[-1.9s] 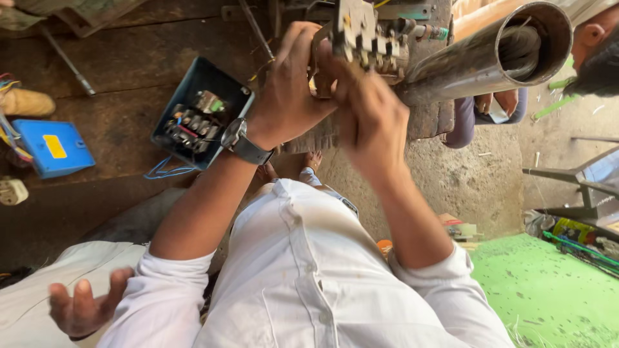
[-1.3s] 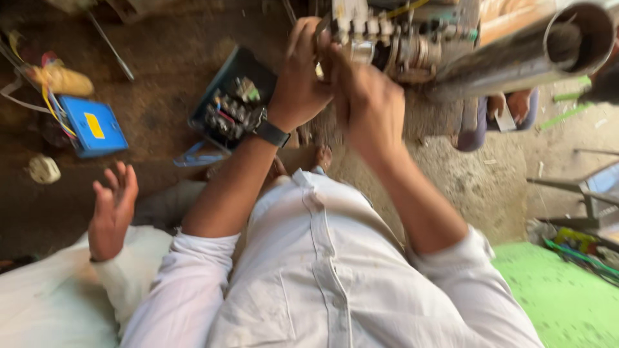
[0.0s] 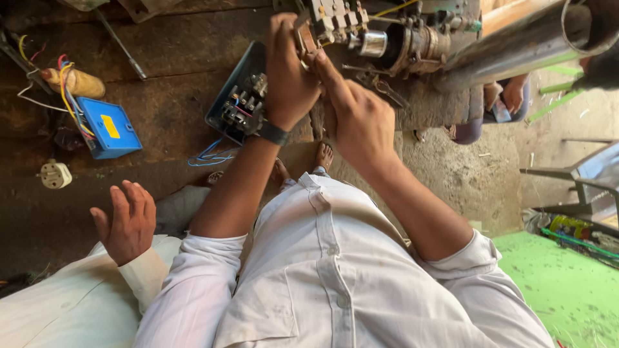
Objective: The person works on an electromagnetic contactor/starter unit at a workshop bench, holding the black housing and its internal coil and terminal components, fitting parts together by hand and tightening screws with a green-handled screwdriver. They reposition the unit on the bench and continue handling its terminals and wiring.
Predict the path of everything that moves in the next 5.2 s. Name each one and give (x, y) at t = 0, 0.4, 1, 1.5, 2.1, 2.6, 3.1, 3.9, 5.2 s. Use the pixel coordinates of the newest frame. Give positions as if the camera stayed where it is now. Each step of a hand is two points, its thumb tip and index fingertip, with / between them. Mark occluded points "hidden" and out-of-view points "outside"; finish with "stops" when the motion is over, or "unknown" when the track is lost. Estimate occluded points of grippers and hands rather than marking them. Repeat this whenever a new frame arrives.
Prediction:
grey contactor armature with metal contacts and copper bracket: (329, 21) (323, 26) (321, 36) (299, 45) (310, 21) (381, 9) (375, 28) (339, 26) (195, 64)
folded reddish-brown sandpaper: (321, 79) (316, 70) (315, 76) (318, 75) (398, 84) (437, 148) (348, 65) (334, 96) (378, 112)
left hand: (318, 52)/(310, 25) (316, 43)/(296, 13) (314, 47)/(304, 24) (311, 47)/(300, 31) (319, 54)/(296, 18) (381, 101)/(353, 47) (355, 76)/(341, 35) (326, 49)/(308, 19) (211, 66)/(185, 50)
right hand: (328, 88)/(321, 44) (324, 82)/(325, 42) (321, 79)/(315, 48) (321, 80)/(314, 45) (409, 97)/(402, 68) (430, 132)/(433, 115) (356, 85)/(354, 56) (326, 80)/(316, 50) (371, 128)/(379, 106)

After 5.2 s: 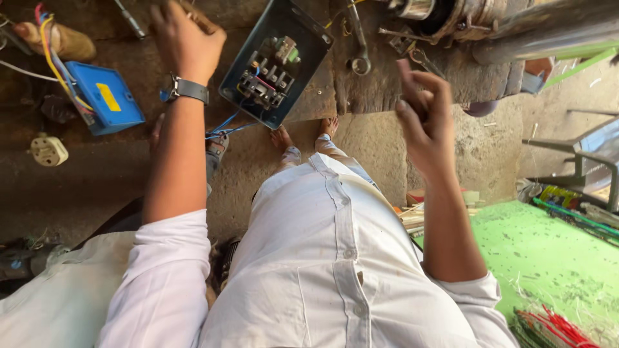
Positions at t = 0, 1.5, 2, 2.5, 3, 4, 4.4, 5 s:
grey contactor armature with metal contacts and copper bracket: (196, 15) (177, 49) stops
folded reddish-brown sandpaper: (410, 83) (296, 22) hidden hidden hidden hidden hidden hidden
left hand: (211, 18)/outside (270, 73)/(241, 34) (297, 102)/(248, 46) (300, 100)/(252, 47) (306, 97)/(256, 41) (301, 97)/(253, 42) (298, 93)/(250, 40) (295, 98)/(250, 45)
right hand: (400, 102)/(412, 76) (297, 22)/(305, 32) (302, 34)/(303, 37) (306, 39)/(308, 43) (308, 36)/(309, 36) (303, 29)/(314, 44) (300, 33)/(314, 44) (299, 37)/(311, 47)

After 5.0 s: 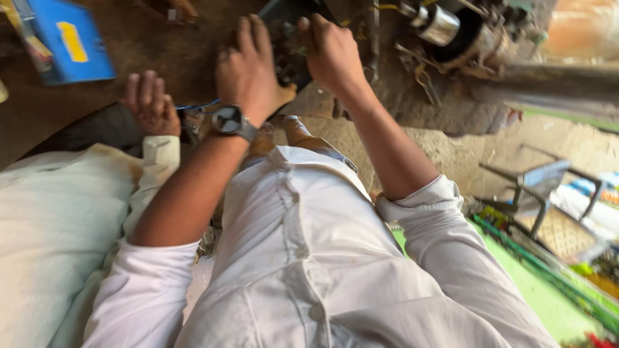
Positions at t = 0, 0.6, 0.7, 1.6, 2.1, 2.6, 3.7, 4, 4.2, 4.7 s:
folded reddish-brown sandpaper: hidden (309, 40) hidden hidden hidden hidden hidden hidden hidden (300, 22)
left hand: (286, 85)/(250, 15) (285, 87)/(249, 18) (274, 79)/(248, 14) (287, 85)/(250, 16) (285, 81)/(250, 14) (285, 80)/(249, 10) (286, 79)/(250, 11) (286, 81)/(250, 13) (284, 75)/(249, 8) (288, 87)/(250, 16)
right hand: (306, 24)/(315, 37) (307, 28)/(317, 41) (311, 23)/(322, 34) (305, 22)/(315, 38) (306, 15)/(314, 26) (304, 11)/(314, 28) (304, 15)/(316, 32) (304, 14)/(313, 28) (299, 12)/(309, 25) (301, 16)/(312, 32)

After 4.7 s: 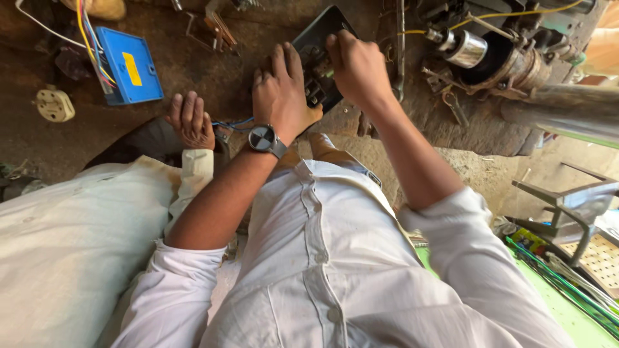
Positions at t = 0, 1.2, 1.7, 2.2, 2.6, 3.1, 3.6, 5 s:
black starter housing with coil and terminals: (315, 66) (306, 84) (306, 83) (306, 80) (308, 79) (309, 75) (311, 74) (319, 57)
folded reddish-brown sandpaper: (331, 46) (358, 80) (317, 83) (315, 81) (319, 85) (319, 77) (322, 74) (326, 62)
left hand: (316, 105)/(285, 43) (301, 125)/(270, 65) (300, 125)/(272, 62) (304, 125)/(273, 60) (306, 124)/(273, 60) (316, 124)/(275, 59) (311, 116)/(276, 55) (313, 112)/(283, 42)
right hand: (332, 42)/(342, 56) (374, 110)/(374, 80) (324, 104)/(325, 74) (328, 102)/(326, 71) (331, 104)/(326, 80) (331, 95)/(323, 71) (334, 89)/(327, 69) (330, 73)/(330, 53)

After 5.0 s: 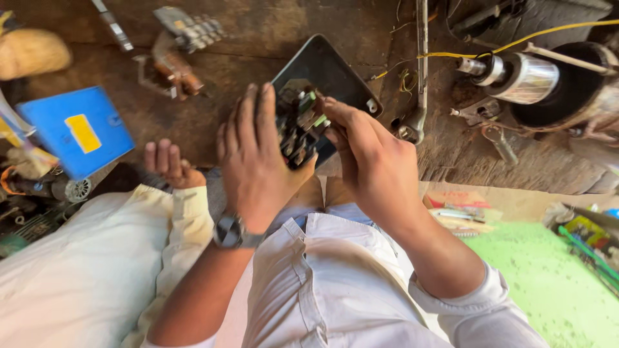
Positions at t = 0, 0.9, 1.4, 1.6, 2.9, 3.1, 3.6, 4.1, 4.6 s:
grey contactor armature with metal contacts and copper bracket: (176, 52) (176, 52) (176, 52) (176, 52) outside outside (380, 102) (389, 179) (383, 193)
black starter housing with coil and terminals: (308, 106) (308, 127) (311, 120) (306, 118) (283, 205) stops
folded reddish-brown sandpaper: (322, 103) (449, 125) (471, 154) (473, 138) (383, 41) stops
left hand: (313, 152)/(264, 83) (351, 92)/(339, 55) (365, 78)/(347, 56) (368, 73)/(349, 56) outside outside (382, 58)/(335, 13) (376, 121)/(389, 64) (384, 133)/(383, 100)
right hand: (326, 123)/(323, 99) (477, 133)/(471, 113) (492, 167)/(492, 147) (495, 147)/(497, 125) (499, 101)/(507, 72) (480, 127)/(488, 80) (412, 107)/(387, 56) (436, 143)/(414, 119) (432, 156)/(417, 144)

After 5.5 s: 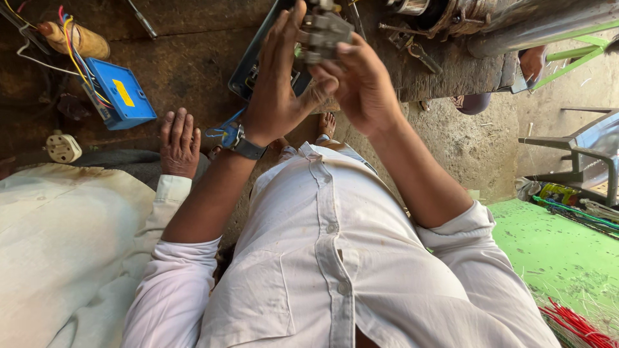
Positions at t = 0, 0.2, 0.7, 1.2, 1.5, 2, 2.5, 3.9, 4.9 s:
grey contactor armature with metal contacts and copper bracket: (324, 39) (293, 40) (239, 53) (246, 79) (288, 53) (323, 28) (345, 21) (302, 23) (274, 15)
folded reddish-brown sandpaper: (317, 10) (317, 10) (313, 24) outside outside (351, 33) (387, 4) (306, 34) (285, 36)
left hand: (332, 88)/(296, 15) (314, 67)/(277, 9) (258, 57)/(247, 31) (276, 95)/(238, 41) (313, 74)/(283, 17) (368, 46)/(356, 10) (378, 32)/outside (344, 46)/(329, 2) (323, 47)/outside
right hand: (345, 46)/(328, 24) (316, 55)/(305, 39) (312, 18)/(307, 20) outside outside (373, 19)/(361, 4) (392, 6)/outside (349, 14)/(324, 9) (331, 14)/(305, 7)

